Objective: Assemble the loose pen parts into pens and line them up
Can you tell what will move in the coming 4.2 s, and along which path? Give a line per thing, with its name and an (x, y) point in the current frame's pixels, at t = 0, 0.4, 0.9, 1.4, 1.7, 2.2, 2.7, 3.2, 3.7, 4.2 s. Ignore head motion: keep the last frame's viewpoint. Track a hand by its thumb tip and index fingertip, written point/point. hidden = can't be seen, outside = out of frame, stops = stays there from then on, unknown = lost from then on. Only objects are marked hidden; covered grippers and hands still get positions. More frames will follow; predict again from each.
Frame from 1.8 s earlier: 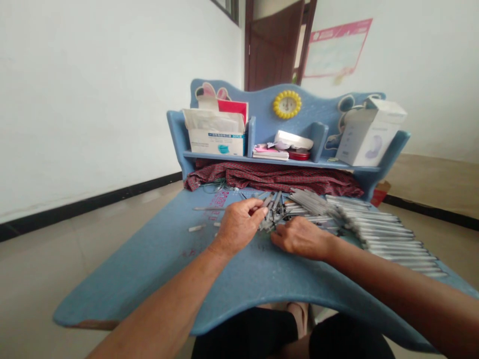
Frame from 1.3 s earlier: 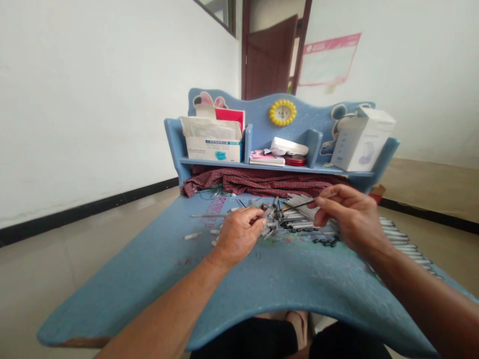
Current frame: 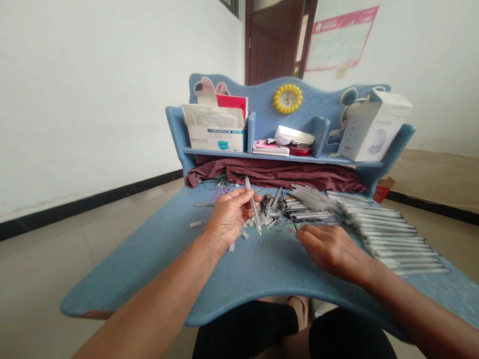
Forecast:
translucent gel pen: (253, 205) (239, 197) (230, 196) (248, 204) (254, 208) (277, 228) (279, 226) (279, 228) (403, 225) (438, 260)
black ink refill: (294, 224) hidden hidden hidden hidden hidden (292, 235) stops
clear pen cap: hidden hidden hidden (264, 235) (266, 235) (275, 250) hidden hidden hidden hidden
left hand: (255, 194)/(256, 194) (243, 185)/(242, 185) (236, 182)/(234, 184) (253, 189)/(253, 192) (262, 196)/(260, 196) (288, 227)/(287, 225) (291, 234)/(290, 235) (288, 229)/(283, 230) (281, 213)/(276, 207) (274, 208)/(270, 204)
right hand: (307, 240)/(303, 248) (290, 242)/(286, 248) (254, 236)/(258, 241) (264, 239)/(264, 249) (265, 238)/(264, 246) (281, 251)/(278, 247) (286, 220)/(288, 222) (283, 213)/(288, 221) (413, 207)/(409, 215) (455, 247)/(461, 250)

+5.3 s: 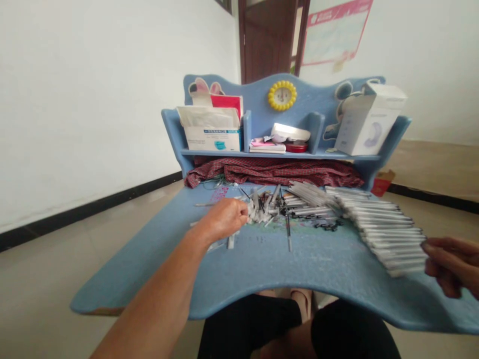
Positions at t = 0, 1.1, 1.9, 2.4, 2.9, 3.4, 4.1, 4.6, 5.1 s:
black ink refill: (288, 230) (288, 230) (288, 230) (288, 230) (289, 235) (300, 198) (289, 190) (280, 196) hidden
left hand: (245, 220)/(245, 225) (240, 210)/(242, 211) (241, 204)/(242, 208) (254, 208)/(257, 198) (262, 204)/(264, 203) (275, 219)/(274, 218) (277, 219)/(275, 222) (276, 219)/(273, 226) (274, 212)/(274, 210)
right hand: (416, 252)/(409, 249) (299, 234)/(292, 237) (256, 195)/(255, 199) (269, 197)/(266, 198) (294, 231)/(292, 236) (298, 205)/(298, 207) (287, 193)/(289, 193) (285, 202)/(279, 208) (293, 209)/(292, 210)

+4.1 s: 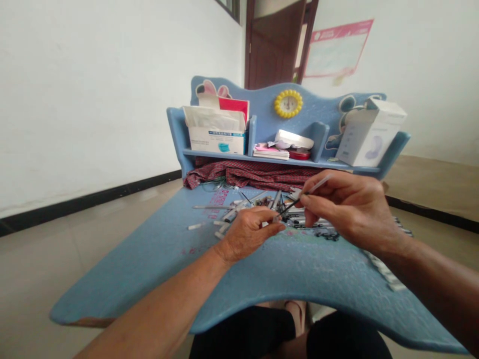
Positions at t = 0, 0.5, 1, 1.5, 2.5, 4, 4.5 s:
black ink refill: (303, 196) (293, 202) hidden hidden hidden hidden hidden
translucent gel pen: (269, 221) (274, 221) (272, 213) (274, 210) (282, 218) (285, 226) (286, 227)
small black pen end plug: hidden hidden hidden hidden (293, 210) (296, 223) (301, 219)
left hand: (284, 226)/(281, 229) (283, 225)/(279, 233) (282, 219)/(281, 216) (282, 221)/(280, 223) (285, 228)/(277, 239) (287, 236)/(285, 242) (288, 237)/(280, 246)
right hand: (301, 200)/(303, 199) (298, 208)/(293, 215) (301, 217)/(298, 217) (318, 227)/(314, 233) (297, 211)/(296, 212) (300, 226)/(291, 222) (307, 220)/(302, 217)

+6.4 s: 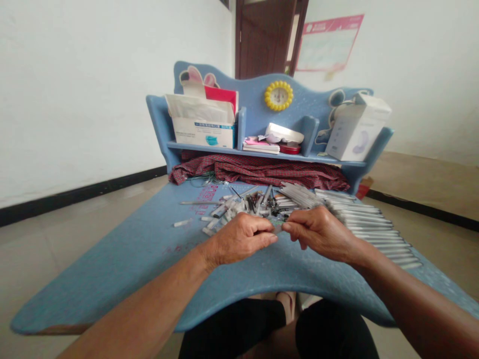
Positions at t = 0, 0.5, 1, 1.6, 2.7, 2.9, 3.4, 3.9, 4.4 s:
translucent gel pen: (275, 229) (277, 230) (276, 230) (272, 210) (262, 242) (261, 239) (260, 244) (261, 247) (297, 225)
clear pen cap: hidden hidden hidden hidden (220, 249) (223, 247) (228, 241) (235, 245) (282, 245)
small black pen end plug: (285, 226) (285, 227) hidden hidden hidden hidden hidden hidden (331, 202)
left hand: (277, 240)/(269, 249) (277, 241)/(272, 248) (278, 242)/(270, 247) (265, 218)/(268, 219) (241, 226)/(231, 235) (230, 249)/(218, 254) (222, 251)/(217, 260) (233, 250)/(236, 250) (284, 250)/(284, 250)
right hand: (284, 228)/(294, 242) (284, 232)/(288, 240) (282, 230)/(292, 242) (283, 198)/(293, 221) (284, 249)/(286, 258) (286, 248)/(287, 257) (289, 252)/(290, 262) (292, 252)/(294, 264) (314, 207)/(317, 222)

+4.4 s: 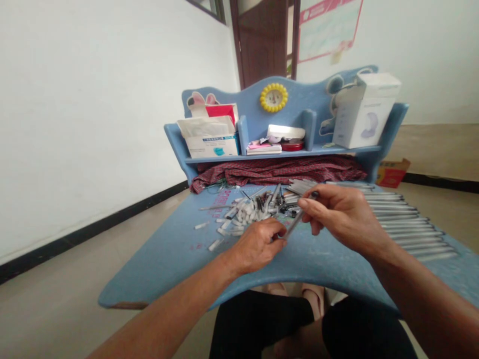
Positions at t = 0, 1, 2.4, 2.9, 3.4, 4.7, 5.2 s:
translucent gel pen: (296, 219) (285, 227) (362, 226) (402, 254) (402, 254) hidden hidden
clear pen cap: (283, 238) (284, 243) (343, 227) (389, 255) hidden hidden hidden
small black pen end plug: (315, 194) (279, 207) hidden hidden hidden hidden hidden
left hand: (285, 243)/(285, 243) (284, 248)/(289, 247) (289, 239)/(286, 235) (256, 231)/(253, 230) (215, 241)/(213, 247) (241, 245)/(240, 250) (277, 226)/(276, 223)
right hand: (297, 201)/(305, 215) (276, 216)/(287, 225) (384, 229)/(379, 228) (418, 225)/(404, 224) (388, 239)/(378, 236) (310, 206)/(306, 208) (286, 213)/(288, 214)

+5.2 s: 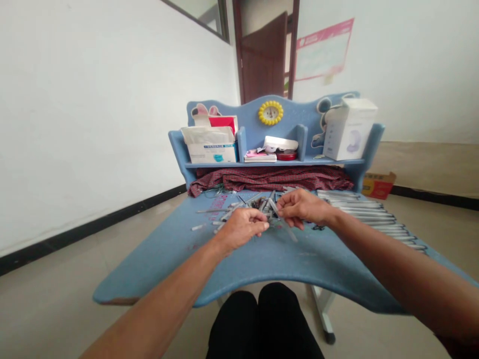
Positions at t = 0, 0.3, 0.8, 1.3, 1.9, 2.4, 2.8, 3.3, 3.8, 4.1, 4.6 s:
translucent pen barrel: (283, 219) (270, 200) (243, 187) (239, 192) (237, 195) (236, 196) (237, 198) (230, 192) (216, 180) (200, 174) (235, 196)
black ink refill: hidden hidden hidden hidden (270, 212) (263, 213) (261, 210) (240, 190) (221, 173) hidden hidden
left hand: (269, 227)/(268, 225) (275, 212)/(274, 214) (250, 193)/(248, 193) (246, 197)/(244, 199) (244, 200)/(242, 201) (243, 198)/(242, 201) (246, 201)/(244, 203) (236, 194)/(234, 194) (214, 181)/(214, 179) (198, 177)/(198, 172) (243, 195)/(245, 196)
right hand: (278, 216)/(280, 216) (265, 194)/(270, 197) (292, 213)/(291, 217) (295, 217)/(294, 220) (279, 213)/(279, 217) (273, 218)/(271, 221) (272, 216)/(272, 221) (253, 197)/(250, 195) (217, 189)/(212, 197) (301, 247)/(303, 244) (293, 240)/(297, 243)

